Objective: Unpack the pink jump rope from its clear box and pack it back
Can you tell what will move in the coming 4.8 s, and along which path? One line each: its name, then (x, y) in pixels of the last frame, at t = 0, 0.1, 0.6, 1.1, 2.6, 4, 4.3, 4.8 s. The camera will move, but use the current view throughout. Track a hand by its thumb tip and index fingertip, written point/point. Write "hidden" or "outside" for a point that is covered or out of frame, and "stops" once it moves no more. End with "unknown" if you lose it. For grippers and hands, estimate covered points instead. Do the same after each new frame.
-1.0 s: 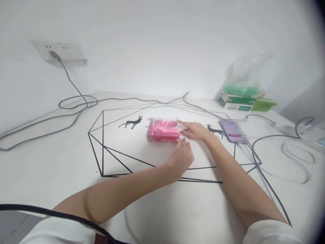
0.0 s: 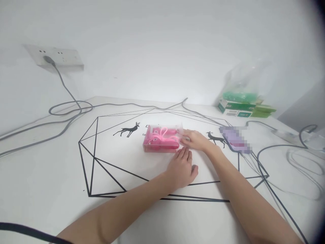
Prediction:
right hand: (182, 139)/(176, 135) (182, 140)/(175, 134) (178, 144)/(174, 132) (177, 145)/(171, 134) (174, 143)/(169, 133) (173, 146)/(167, 134) stops

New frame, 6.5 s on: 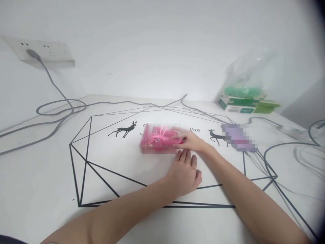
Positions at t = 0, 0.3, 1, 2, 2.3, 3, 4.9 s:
pink jump rope: (165, 140) (166, 139) (168, 138) (172, 137) (171, 137) (173, 136) (176, 139)
right hand: (175, 146)/(168, 139) (178, 146)/(170, 139) (175, 147)/(167, 137) (179, 146)/(172, 138) (177, 144)/(172, 139) (181, 143)/(175, 140) (185, 145)/(178, 140)

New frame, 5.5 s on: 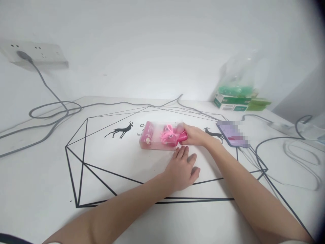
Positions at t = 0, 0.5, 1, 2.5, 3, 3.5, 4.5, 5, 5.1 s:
pink jump rope: (174, 136) (175, 136) (176, 135) (185, 132) (193, 124) (193, 118) (174, 117) (172, 122) (172, 123)
left hand: (198, 170)/(194, 156) (197, 170)/(195, 156) (197, 170)/(194, 155) (196, 168)/(195, 156) (197, 168)/(195, 156) (200, 171)/(203, 159) (172, 119)/(160, 103) (168, 121)/(163, 102) (167, 121)/(163, 102)
right hand: (183, 142)/(178, 132) (183, 142)/(179, 133) (183, 140)/(180, 132) (192, 138)/(187, 126) (205, 129)/(196, 117) (204, 126)/(196, 109) (178, 130)/(179, 110) unknown

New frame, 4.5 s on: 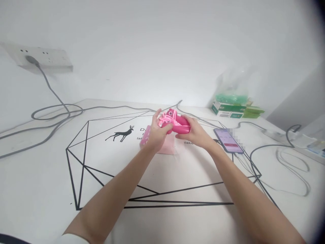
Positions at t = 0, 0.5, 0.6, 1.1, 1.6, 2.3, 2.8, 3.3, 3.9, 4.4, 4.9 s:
pink jump rope: (174, 123) (172, 128) (172, 129) (172, 129) (172, 129) (173, 131) (174, 132) (175, 131) (174, 131) (173, 130) (175, 133)
left hand: (172, 125)/(161, 110) (168, 127)/(164, 109) (168, 127)/(164, 109) (169, 126)/(163, 107) (170, 126)/(164, 108) (171, 126)/(165, 109) (173, 125)/(168, 111) (164, 117)/(169, 112) (167, 122)/(166, 111) (162, 119)/(162, 106) (163, 122)/(164, 106)

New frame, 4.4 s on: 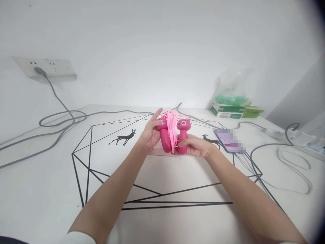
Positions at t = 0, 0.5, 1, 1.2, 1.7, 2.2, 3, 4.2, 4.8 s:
left hand: (162, 122)/(162, 110) (163, 125)/(164, 109) (165, 124)/(164, 109) (167, 124)/(163, 108) (166, 119)/(166, 109) (168, 125)/(167, 111) (164, 126)/(163, 109) (172, 124)/(171, 111) (175, 132)/(174, 117)
right hand: (177, 146)/(171, 142) (183, 152)/(171, 143) (179, 150)/(171, 144) (174, 147)/(170, 143) (171, 146)/(168, 142) (173, 148)/(170, 145) (180, 145)/(171, 139) (179, 144)/(175, 136) (178, 152)/(173, 133)

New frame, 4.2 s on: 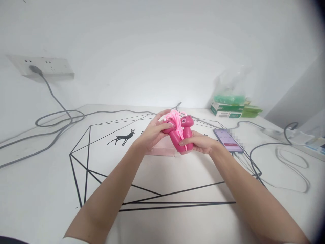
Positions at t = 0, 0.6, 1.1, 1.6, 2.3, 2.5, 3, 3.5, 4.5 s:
pink jump rope: (179, 131) (175, 137) (173, 138) (173, 131) (173, 133) (175, 132) (176, 133) (178, 134) (189, 133)
left hand: (172, 124)/(171, 111) (175, 132)/(174, 117) (177, 128)/(177, 120) (169, 121)/(164, 117) (171, 124)/(165, 119) (173, 125)/(169, 120) (174, 127)/(169, 122) (176, 126)/(173, 122) (181, 136)/(179, 126)
right hand: (179, 144)/(175, 136) (178, 153)/(173, 133) (179, 153)/(173, 135) (181, 137)/(177, 128) (188, 121)/(178, 129) (191, 123)/(180, 128) (191, 124)/(182, 126) (194, 125)/(192, 124) (203, 125)/(204, 126)

